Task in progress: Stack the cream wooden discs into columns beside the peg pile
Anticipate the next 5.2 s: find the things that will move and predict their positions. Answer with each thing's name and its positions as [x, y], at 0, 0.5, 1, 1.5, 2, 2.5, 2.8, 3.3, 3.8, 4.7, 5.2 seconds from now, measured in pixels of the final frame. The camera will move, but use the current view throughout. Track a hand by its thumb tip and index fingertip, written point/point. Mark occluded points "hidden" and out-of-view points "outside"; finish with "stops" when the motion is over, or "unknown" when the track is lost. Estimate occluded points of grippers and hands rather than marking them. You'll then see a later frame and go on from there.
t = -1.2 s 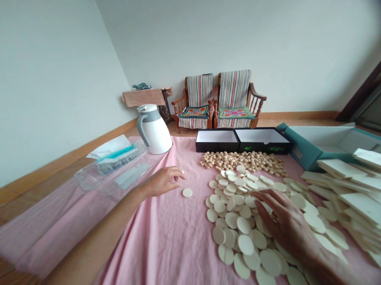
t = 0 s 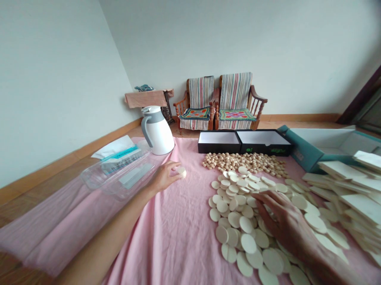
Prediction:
cream wooden disc: [215, 184] [215, 184] [215, 184] [215, 184] [215, 184] [215, 184] [206, 185] [177, 167] [179, 169] [180, 170] hidden
cream wooden disc: hidden hidden hidden hidden hidden hidden hidden hidden hidden [223, 174] [179, 161]
left hand: [181, 176]/[183, 164] [178, 177]/[191, 170] [180, 178]/[186, 179] [178, 177]/[188, 168] [192, 174]/[197, 167] [217, 187]/[221, 184] [206, 188]/[210, 186] [175, 171]/[182, 166] [178, 170]/[187, 164] [223, 178]/[228, 175] [179, 167]/[183, 158]

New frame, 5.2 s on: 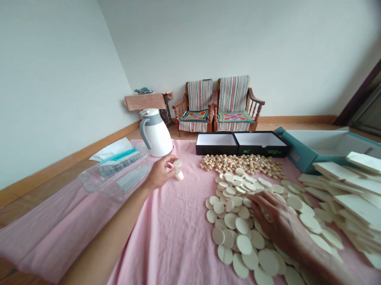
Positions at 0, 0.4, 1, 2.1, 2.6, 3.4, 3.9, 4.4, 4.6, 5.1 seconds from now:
cream wooden disc: [177, 163] [175, 169] [176, 170] stops
cream wooden disc: hidden hidden hidden hidden hidden [229, 179] [211, 176] [193, 180] stops
left hand: [176, 169]/[181, 160] [174, 174]/[179, 164] [173, 173]/[178, 164] [177, 179]/[182, 166] [188, 185]/[187, 186] [177, 192]/[173, 199] [174, 185]/[169, 194] stops
right hand: [253, 207]/[247, 202] [252, 208]/[249, 205] [253, 208]/[250, 206] [253, 208]/[249, 204] [253, 208]/[248, 204] [232, 181]/[227, 177] [212, 180]/[209, 176] [195, 178]/[195, 173] [215, 186]/[214, 188] [233, 210]/[225, 204]

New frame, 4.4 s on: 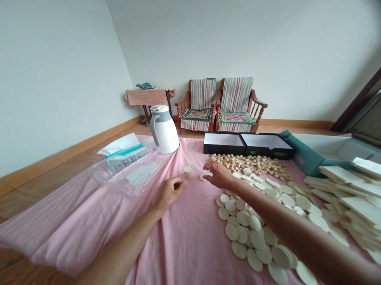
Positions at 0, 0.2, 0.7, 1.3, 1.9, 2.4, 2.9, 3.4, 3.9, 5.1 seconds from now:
cream wooden disc: hidden hidden [241, 203] [204, 175] [201, 177] [199, 175] [199, 175] [199, 175] hidden hidden
cream wooden disc: hidden hidden hidden hidden hidden hidden hidden [232, 205] [200, 172] [200, 174]
left hand: [185, 182]/[180, 191] [185, 183]/[181, 191] [186, 183]/[180, 191] [186, 183]/[180, 191] [186, 182]/[180, 191] [185, 184]/[181, 192] [210, 204]/[218, 200] [229, 208]/[238, 202] [200, 176]/[200, 171] [226, 205]/[233, 200]
right hand: [205, 176]/[204, 170] [227, 184]/[226, 186] [246, 207]/[237, 201] [209, 179]/[198, 172] [202, 180]/[198, 171] [206, 175]/[204, 168] [264, 182]/[259, 179] [267, 184]/[261, 182] [266, 185]/[260, 184] [264, 186]/[259, 185]

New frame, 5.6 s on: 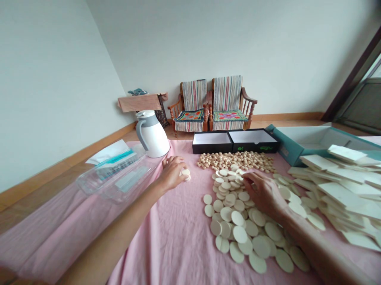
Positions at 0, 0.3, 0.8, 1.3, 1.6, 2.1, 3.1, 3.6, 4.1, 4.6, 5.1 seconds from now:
cream wooden disc: [208, 199] [208, 199] [207, 199] [204, 199] [185, 170] [186, 173] hidden hidden hidden hidden hidden
cream wooden disc: [209, 211] [209, 211] [209, 211] [209, 211] [209, 211] [209, 211] [185, 174] [184, 172] [185, 172] hidden hidden
cream wooden disc: hidden hidden hidden hidden hidden hidden hidden hidden [225, 186] [202, 173] [184, 171]
left hand: [187, 176]/[187, 170] [188, 178]/[186, 173] [209, 203]/[215, 198] [205, 203]/[211, 203] [184, 174]/[193, 165] [187, 176]/[196, 169] [187, 178]/[189, 172] [190, 177]/[194, 171] [228, 192]/[232, 186] [204, 177]/[209, 170] [187, 178]/[187, 170]

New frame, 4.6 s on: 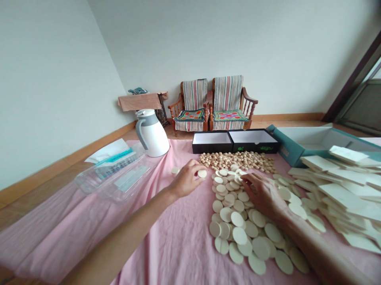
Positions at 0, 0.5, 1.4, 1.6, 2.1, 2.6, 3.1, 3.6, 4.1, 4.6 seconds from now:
cream wooden disc: [202, 173] [184, 171] [184, 172] [184, 172] hidden hidden hidden hidden hidden hidden
cream wooden disc: hidden hidden [218, 180] [211, 175] [180, 165] [184, 170] stops
left hand: [203, 178]/[209, 170] [186, 177]/[186, 170] [221, 185]/[224, 180] [212, 180]/[218, 175] [183, 169]/[183, 163] [189, 175]/[184, 170] [186, 178]/[186, 168] [182, 175]/[185, 171] [182, 174]/[189, 166] [188, 179]/[193, 178]

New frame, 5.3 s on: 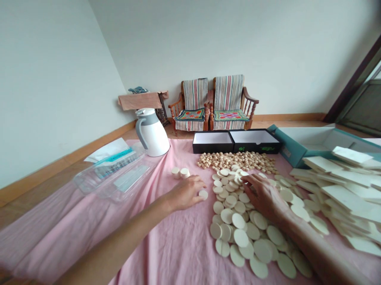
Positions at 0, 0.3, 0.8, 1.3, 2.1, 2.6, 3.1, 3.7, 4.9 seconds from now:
cream wooden disc: [203, 195] [203, 194] [199, 178] hidden hidden hidden hidden hidden hidden
cream wooden disc: hidden hidden hidden [218, 183] [207, 179] [200, 184] [200, 177] [198, 179] hidden
left hand: [205, 198]/[207, 193] [205, 197]/[206, 196] [202, 179]/[208, 179] [217, 188]/[225, 188] [207, 184]/[209, 188] [199, 189]/[201, 188] [202, 180]/[201, 176] [178, 198]/[184, 202] [176, 194]/[181, 196]
right hand: [247, 184]/[241, 182] [246, 184]/[241, 183] [245, 184]/[242, 183] [245, 184]/[242, 183] [245, 184]/[241, 183] [245, 184]/[241, 183] [245, 184]/[240, 183] [226, 187]/[220, 186] [193, 180]/[195, 171]

